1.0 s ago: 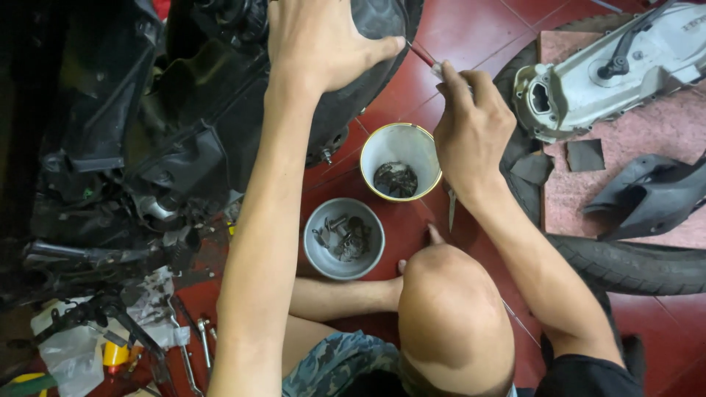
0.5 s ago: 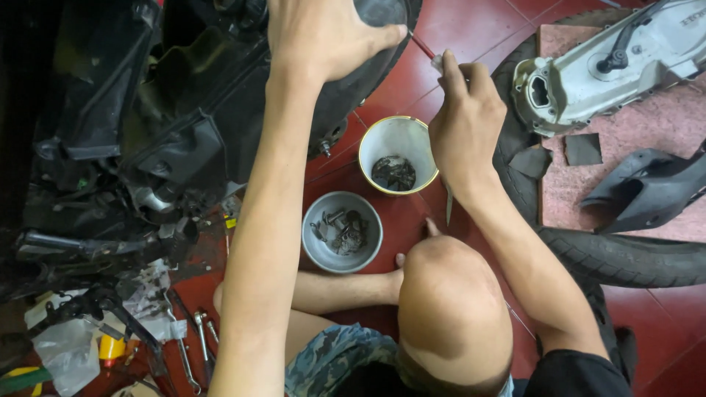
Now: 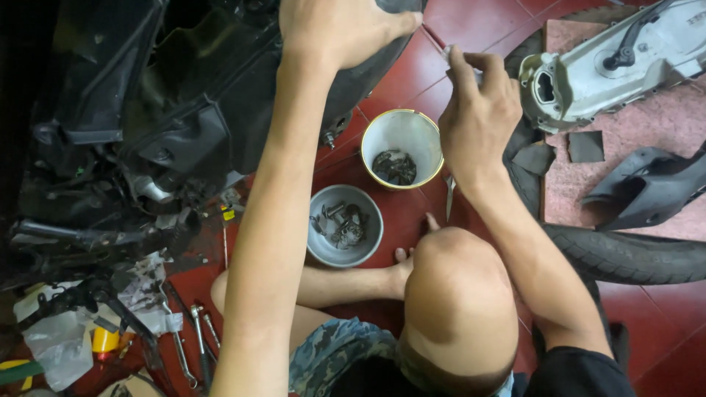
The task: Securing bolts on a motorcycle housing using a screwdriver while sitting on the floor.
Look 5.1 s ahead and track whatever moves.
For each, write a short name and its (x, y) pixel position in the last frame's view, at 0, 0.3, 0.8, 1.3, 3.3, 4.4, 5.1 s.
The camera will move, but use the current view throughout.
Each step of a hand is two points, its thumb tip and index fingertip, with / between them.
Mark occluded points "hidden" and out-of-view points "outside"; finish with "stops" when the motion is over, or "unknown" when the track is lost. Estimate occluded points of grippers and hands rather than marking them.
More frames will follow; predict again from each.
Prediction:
red-shafted screwdriver with clear handle: (450, 52) (442, 48) (468, 32) (451, 30) (431, 70) outside (463, 119)
left hand: (408, 23)/(357, 6) (406, 31)/(357, 13) (386, 58)/(349, 41) (405, 22)/(357, 1) unknown
right hand: (457, 73)/(454, 46) (449, 54)/(454, 45) (489, 30)/(466, 42) (458, 53)/(460, 20) (431, 80)/(440, 71) (390, 14)/outside (434, 117)/(451, 100)

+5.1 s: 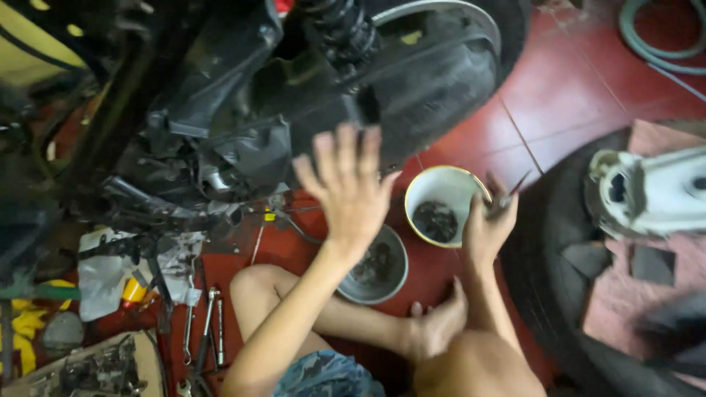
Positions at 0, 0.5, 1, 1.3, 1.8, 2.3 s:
red-shafted screwdriver with clear handle: (503, 202) (472, 218) (487, 223) (492, 238) (483, 235) (486, 236)
white tub with yellow rim holding bolts: (447, 206) (442, 199) (442, 198) (439, 210) (428, 213) (434, 214)
left hand: (389, 170)/(376, 128) (335, 146)/(323, 122) (376, 223)/(358, 210) (401, 226)/(392, 213) (440, 232)/(443, 235) (432, 233)/(433, 235)
right hand: (475, 193)/(495, 181) (456, 217)/(468, 202) (469, 232)/(482, 223) (470, 245)/(481, 229) (465, 240)/(470, 233) (467, 243)/(472, 229)

